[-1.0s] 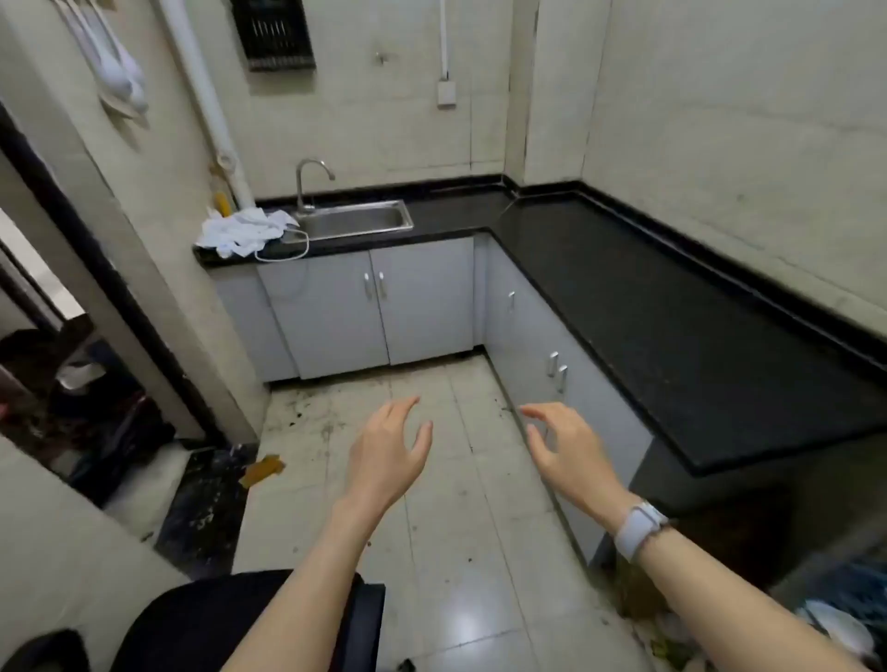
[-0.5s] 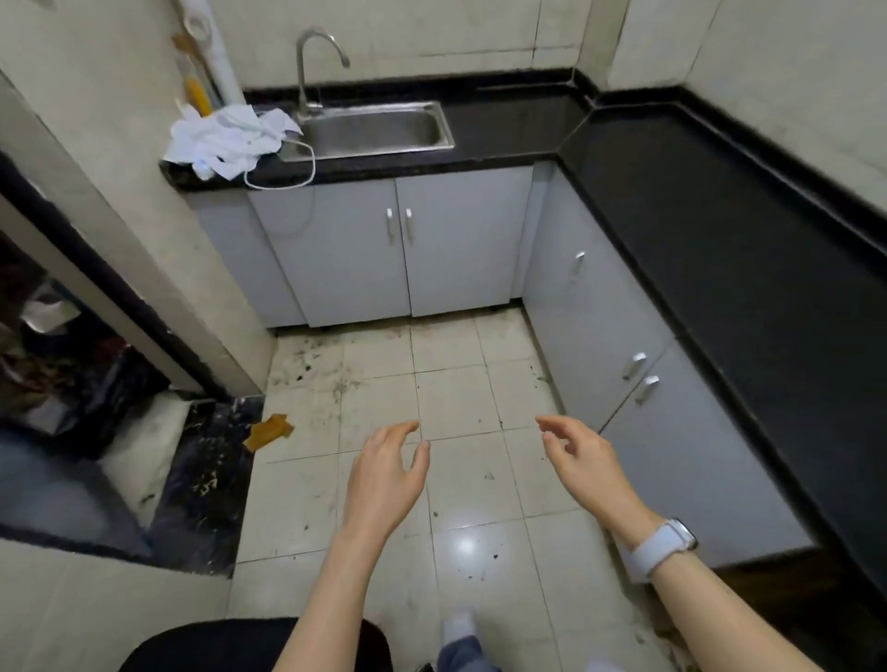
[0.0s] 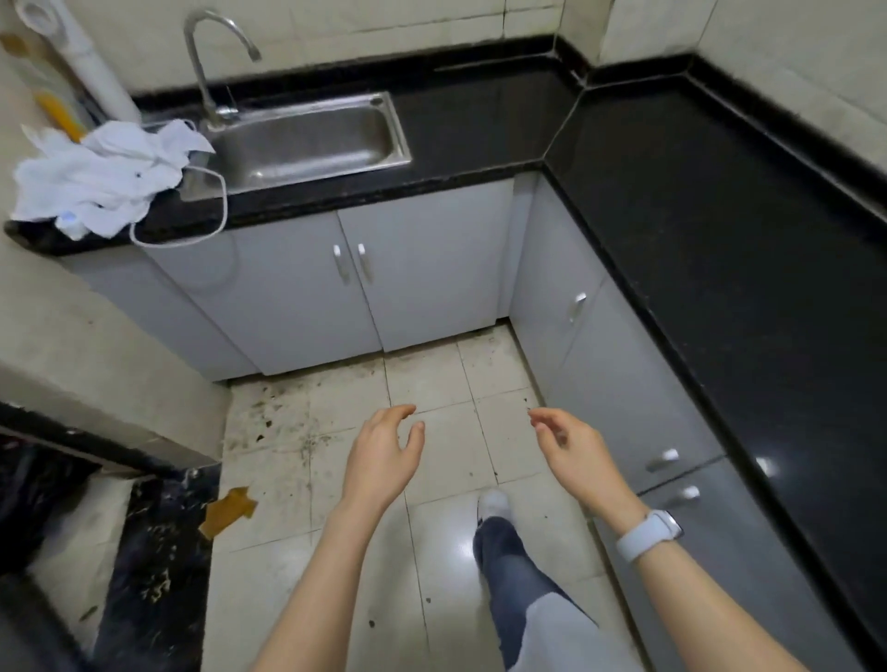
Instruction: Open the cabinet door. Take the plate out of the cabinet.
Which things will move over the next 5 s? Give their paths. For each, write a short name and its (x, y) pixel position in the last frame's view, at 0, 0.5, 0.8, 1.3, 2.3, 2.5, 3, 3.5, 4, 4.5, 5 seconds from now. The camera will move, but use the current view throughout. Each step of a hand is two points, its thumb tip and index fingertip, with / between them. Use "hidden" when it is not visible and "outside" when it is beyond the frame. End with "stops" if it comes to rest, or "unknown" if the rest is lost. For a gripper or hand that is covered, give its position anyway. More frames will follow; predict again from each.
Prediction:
gray cabinet door: (554, 287) (554, 287) (554, 287) (554, 287) (494, 251) (490, 246) (484, 251) stops
white plate with red patterned rim: hidden hidden hidden hidden (583, 263) (583, 263) (583, 263) (575, 272) (576, 276) (513, 274) (691, 370)
left hand: (419, 420)/(415, 404) (470, 241)/(468, 240) (512, 222)/(519, 222) (573, 292)/(583, 294) (461, 237)/(475, 223) (444, 233)/(451, 218) (499, 291)/(509, 282) (538, 313)/(559, 292) (533, 299)/(546, 289) (480, 282)/(490, 285) (677, 335)/(704, 338)
right hand: (539, 422)/(527, 410) (539, 257)/(535, 257) (568, 264)/(568, 267) (601, 307)/(621, 338) (454, 287)/(455, 277) (461, 287)/(460, 279) (521, 324)/(522, 316) (590, 305)/(584, 306) (572, 315)/(578, 317) (507, 328)/(512, 331) (639, 454)/(647, 452)

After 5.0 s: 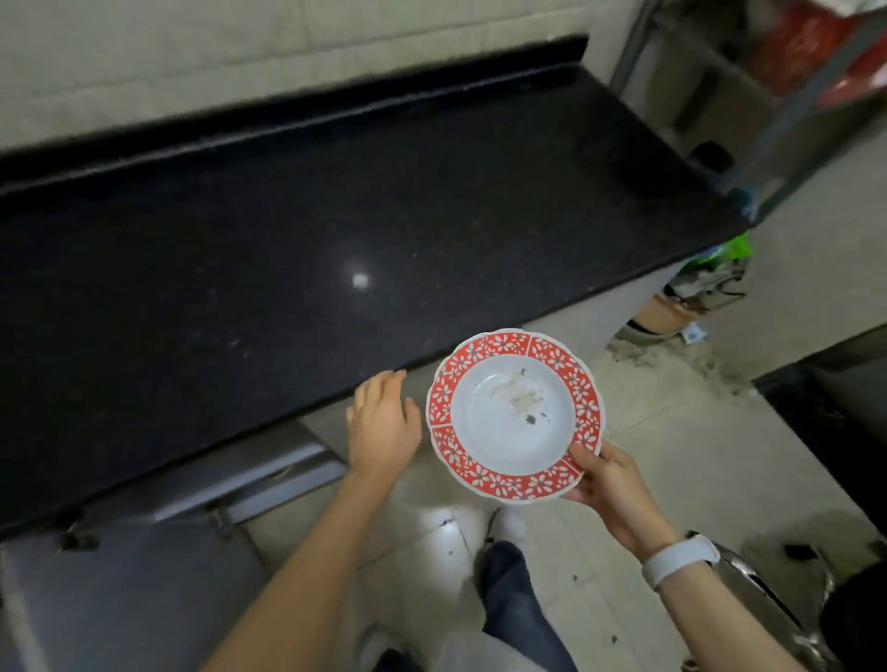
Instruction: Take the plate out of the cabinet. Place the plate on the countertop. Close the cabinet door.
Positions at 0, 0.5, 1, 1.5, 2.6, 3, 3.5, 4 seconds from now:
gray cabinet door: (139, 596) (139, 596) (139, 596) (139, 596) (139, 596) (139, 596) (139, 596) outside
white plate with red patterned rim: (516, 414) (650, 287) (627, 169) (561, 117) (537, 113) (537, 113) hidden hidden
left hand: (406, 410)/(400, 381) (515, 314)/(501, 292) (532, 218)/(518, 197) (526, 183)/(498, 171) (520, 189)/(497, 185) (502, 326)/(466, 345) outside outside
right hand: (567, 458)/(558, 448) (675, 336)/(667, 329) (654, 209)/(645, 208) (583, 144)/(573, 148) (568, 163)/(558, 169) (534, 289)/(518, 299) outside outside

